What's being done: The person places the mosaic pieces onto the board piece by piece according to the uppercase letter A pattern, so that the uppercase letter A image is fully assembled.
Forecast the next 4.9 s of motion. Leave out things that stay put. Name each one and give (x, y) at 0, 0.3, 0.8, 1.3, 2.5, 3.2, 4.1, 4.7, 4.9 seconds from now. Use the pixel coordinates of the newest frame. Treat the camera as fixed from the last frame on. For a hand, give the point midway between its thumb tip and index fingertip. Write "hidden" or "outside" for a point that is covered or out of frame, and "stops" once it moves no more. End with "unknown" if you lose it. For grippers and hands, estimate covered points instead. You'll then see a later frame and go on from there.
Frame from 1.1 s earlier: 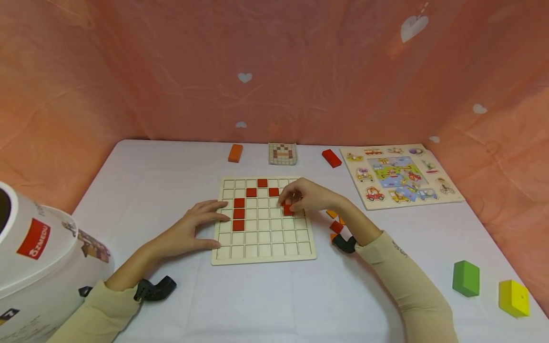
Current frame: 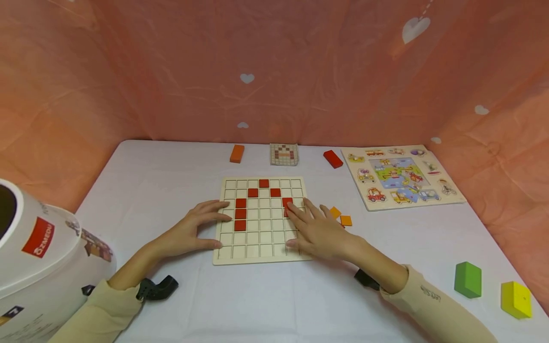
red square mosaic tile: (338, 227) (338, 227) (338, 227) (338, 228) (294, 216) (290, 224) stops
right hand: (282, 227) (286, 228) (332, 216) (334, 227) (291, 214) (285, 222) (326, 208) (328, 215) (330, 216)

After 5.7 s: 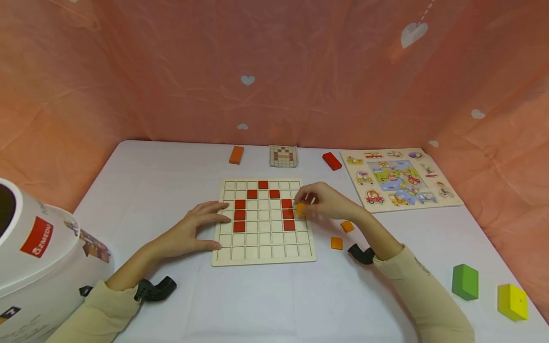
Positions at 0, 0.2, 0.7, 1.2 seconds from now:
orange square mosaic tile: (301, 209) (268, 207) (253, 213) (252, 214)
right hand: (294, 209) (264, 206) (247, 210) (246, 208)

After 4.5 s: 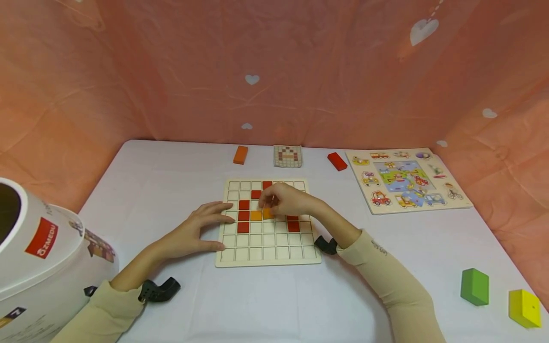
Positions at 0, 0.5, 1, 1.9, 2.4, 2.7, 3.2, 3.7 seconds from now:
orange square mosaic tile: (341, 245) (341, 245) (341, 245) (342, 246) (330, 234) (295, 214) (279, 215) (280, 215)
right hand: (262, 211) (266, 204) (280, 216) (330, 246) (319, 237) (289, 216) (271, 214) (273, 213)

